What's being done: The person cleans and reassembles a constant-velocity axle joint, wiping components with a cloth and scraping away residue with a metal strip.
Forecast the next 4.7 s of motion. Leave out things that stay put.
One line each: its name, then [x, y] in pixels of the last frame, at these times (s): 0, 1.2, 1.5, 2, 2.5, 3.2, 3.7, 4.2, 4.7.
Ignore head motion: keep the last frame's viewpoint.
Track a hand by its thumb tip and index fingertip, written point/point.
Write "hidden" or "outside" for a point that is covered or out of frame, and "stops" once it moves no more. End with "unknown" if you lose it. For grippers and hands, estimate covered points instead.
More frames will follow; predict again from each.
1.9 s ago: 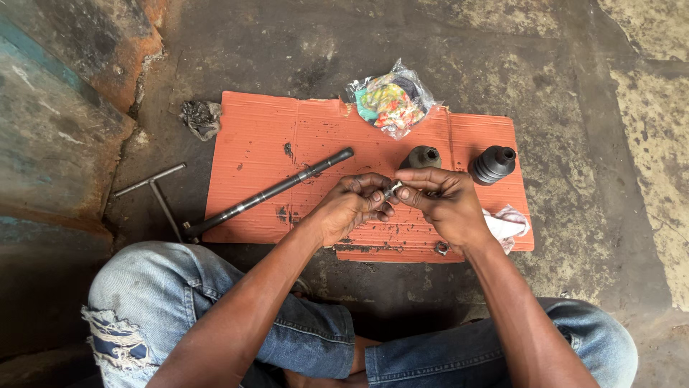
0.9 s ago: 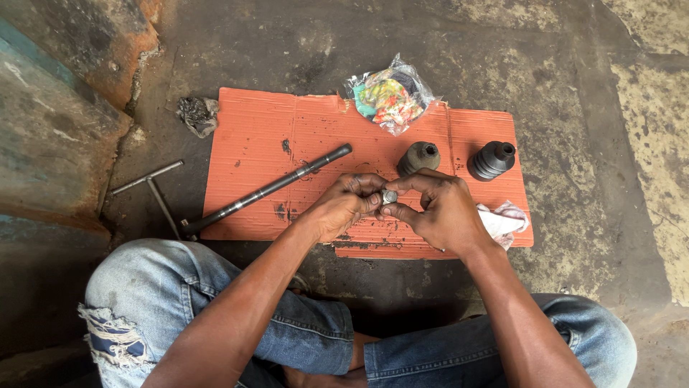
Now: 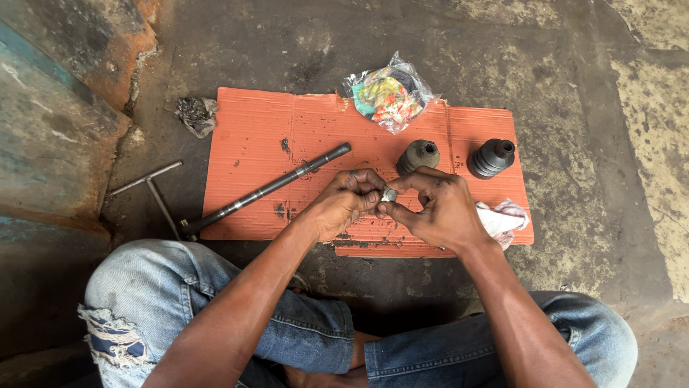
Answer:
short steel pin: [383, 195] [372, 173] [378, 181] [383, 190] [381, 191] [380, 194] [379, 194] [380, 194] [376, 185]
small steel joint block: [390, 195] [413, 245] stops
small steel joint block: hidden hidden [419, 192] [390, 187] [386, 191] [386, 194] [386, 194] [386, 195] [405, 189]
left hand: [379, 194]/[383, 192] [366, 180]/[373, 169] [369, 188]/[378, 177] [376, 193]/[384, 187] [374, 194]/[384, 189] [378, 193]/[385, 182] [375, 193]/[380, 187] [377, 194]/[384, 191] [368, 190]/[381, 177]
right hand: [384, 213]/[392, 190] [425, 241]/[409, 219] [417, 206]/[406, 183] [398, 192]/[394, 170] [385, 207]/[387, 176] [384, 211]/[384, 182] [392, 213]/[389, 185] [386, 211]/[386, 187] [408, 205]/[408, 187]

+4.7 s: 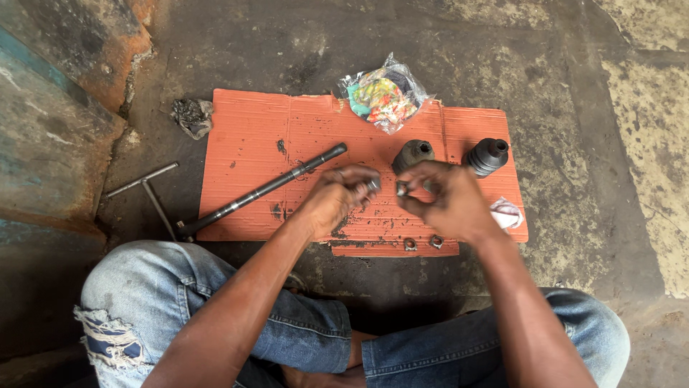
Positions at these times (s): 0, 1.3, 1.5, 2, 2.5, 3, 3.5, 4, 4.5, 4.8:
small steel joint block: [402, 188] [419, 245] stops
small steel joint block: hidden [390, 179] [380, 192] [383, 190] [383, 188] [382, 186] [382, 186] [390, 189] [392, 192] [387, 193]
left hand: [365, 190]/[377, 177] [367, 176]/[376, 185] [370, 177]/[375, 187] [372, 183]/[377, 190] [369, 177]/[373, 180] [368, 175]/[372, 178] [369, 177]/[366, 177] [375, 191]/[382, 193] [377, 185]/[381, 204] [375, 187]/[380, 195]
right hand: [404, 204]/[405, 186] [387, 187]/[386, 172] [383, 204]/[376, 182] [383, 202]/[379, 181] [383, 198]/[373, 187] [381, 195]/[383, 175] [376, 195]/[386, 178] [383, 202]/[388, 182] [386, 215]/[382, 181] [387, 205]/[388, 184]

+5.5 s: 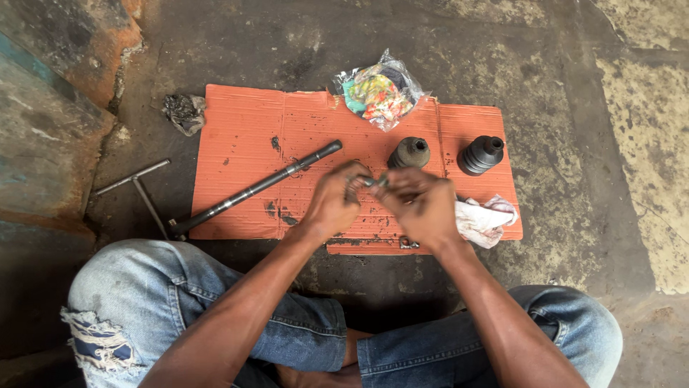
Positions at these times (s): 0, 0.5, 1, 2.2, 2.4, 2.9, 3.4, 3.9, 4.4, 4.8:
steel axle shaft: [258, 186] [258, 186] [258, 186] [293, 134] [312, 111] [356, 128] [401, 90] [393, 135] [394, 143] [395, 154]
black ribbed rubber boot: [480, 155] [480, 155] [480, 155] [509, 138] [495, 141] [454, 146] [502, 120] [513, 93] [474, 85] [468, 86]
short steel pin: [366, 181] [379, 205] hidden [475, 213] stops
small steel joint block: [380, 183] [421, 238] [410, 242] stops
left hand: [349, 191]/[371, 184] [381, 215]/[386, 207] [406, 168]/[405, 177] [281, 146]/[298, 128] [303, 123]/[304, 118] [358, 138]/[359, 121] [410, 115]/[399, 72] [415, 120]/[425, 71] [426, 181]/[416, 55] [446, 103]/[437, 48]
right hand: [379, 190]/[384, 181] [431, 248]/[420, 229] [438, 202]/[431, 187] [491, 150]/[502, 130] [462, 165]/[484, 118] [433, 166]/[440, 118] [498, 146]/[477, 77] [458, 160]/[451, 46] [414, 150]/[431, 42] [477, 56]/[438, 27]

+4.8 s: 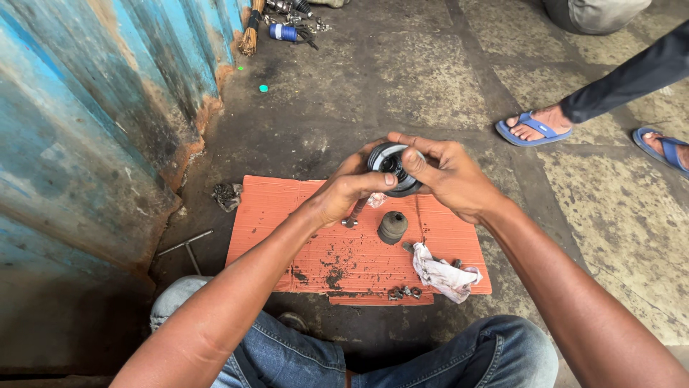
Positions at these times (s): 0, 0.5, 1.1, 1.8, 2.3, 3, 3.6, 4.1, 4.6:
black ribbed rubber boot: [394, 169] [399, 171] [398, 169] [392, 169] [389, 172] [387, 158] [371, 162] [377, 160] [388, 147]
left hand: [389, 177]/[394, 150] [389, 170]/[388, 149] [388, 167]/[387, 157] [387, 172]/[384, 184] [385, 171]/[383, 185] [384, 162]/[390, 171] [371, 167]/[380, 170] [377, 164]/[391, 170] [385, 149]/[389, 163]
right hand: [402, 156]/[388, 142] [404, 165]/[387, 147] [408, 166]/[397, 154] [400, 168]/[390, 156] [399, 171]/[386, 161] [391, 154]/[386, 157] [374, 155]/[360, 149] [374, 152]/[365, 142] [392, 134]/[393, 139]

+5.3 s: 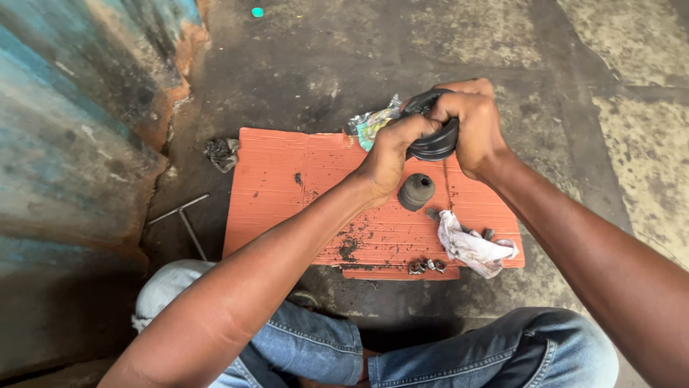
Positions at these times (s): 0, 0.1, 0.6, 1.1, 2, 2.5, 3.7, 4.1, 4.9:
steel axle shaft: hidden hidden hidden hidden [374, 176] [368, 180] [350, 166] [350, 168] [334, 187]
black ribbed rubber boot: [431, 126] [429, 124] [432, 122] [438, 124] [463, 134] [450, 166] [434, 192] [437, 193] [424, 211]
left hand: [427, 120]/[440, 129] [426, 124]/[437, 133] [431, 123]/[439, 138] [410, 126]/[432, 116] [450, 223]/[418, 178] [438, 243]/[426, 187] [405, 223]/[381, 191] [399, 202]/[385, 190] [383, 220]/[373, 208]
right hand: [441, 109]/[441, 121] [442, 109]/[444, 123] [445, 106]/[440, 118] [458, 104]/[449, 111] [494, 108]/[492, 123] [477, 155]/[440, 136] [499, 144]/[439, 176] [491, 160]/[443, 175] [453, 153]/[404, 187]

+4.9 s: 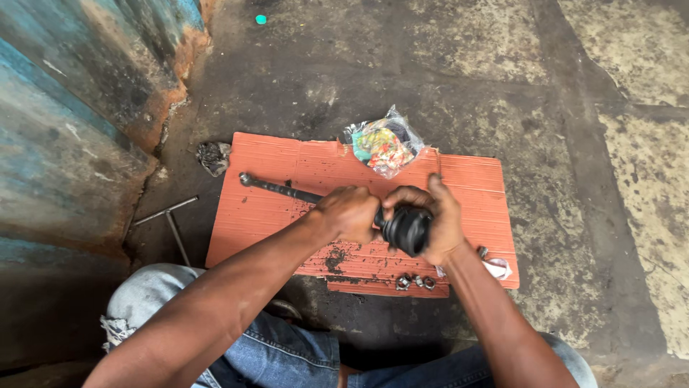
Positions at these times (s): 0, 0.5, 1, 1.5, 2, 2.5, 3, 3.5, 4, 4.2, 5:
steel axle shaft: [314, 198] [320, 175] [269, 223] [283, 220] stops
black ribbed rubber boot: [406, 228] [455, 221] [456, 213] [492, 220] [493, 214] [439, 215] [409, 202] [404, 199] [411, 216] hidden hidden
stained white cloth: [493, 269] [493, 269] [493, 269] [465, 265] [451, 257] [364, 259] [336, 235] [379, 216] [326, 209] [393, 226] [381, 228]
left hand: [366, 234]/[357, 221] [355, 197]/[337, 190] [371, 207]/[337, 179] [442, 242]/[413, 236] [406, 244]/[417, 231] [312, 167]/[320, 188] [326, 181]/[345, 173] [382, 195]/[374, 180] [330, 172]/[343, 167] [395, 216]/[393, 207] [377, 212]/[382, 220]
right hand: [438, 170]/[387, 202] [463, 200]/[454, 181] [490, 165]/[450, 181] [532, 170]/[485, 191] [549, 167]/[487, 179] [477, 165]/[429, 173] [387, 205]/[406, 171] [381, 202]/[412, 167] [371, 223]/[415, 172] [373, 231]/[387, 184] [390, 235]/[389, 213]

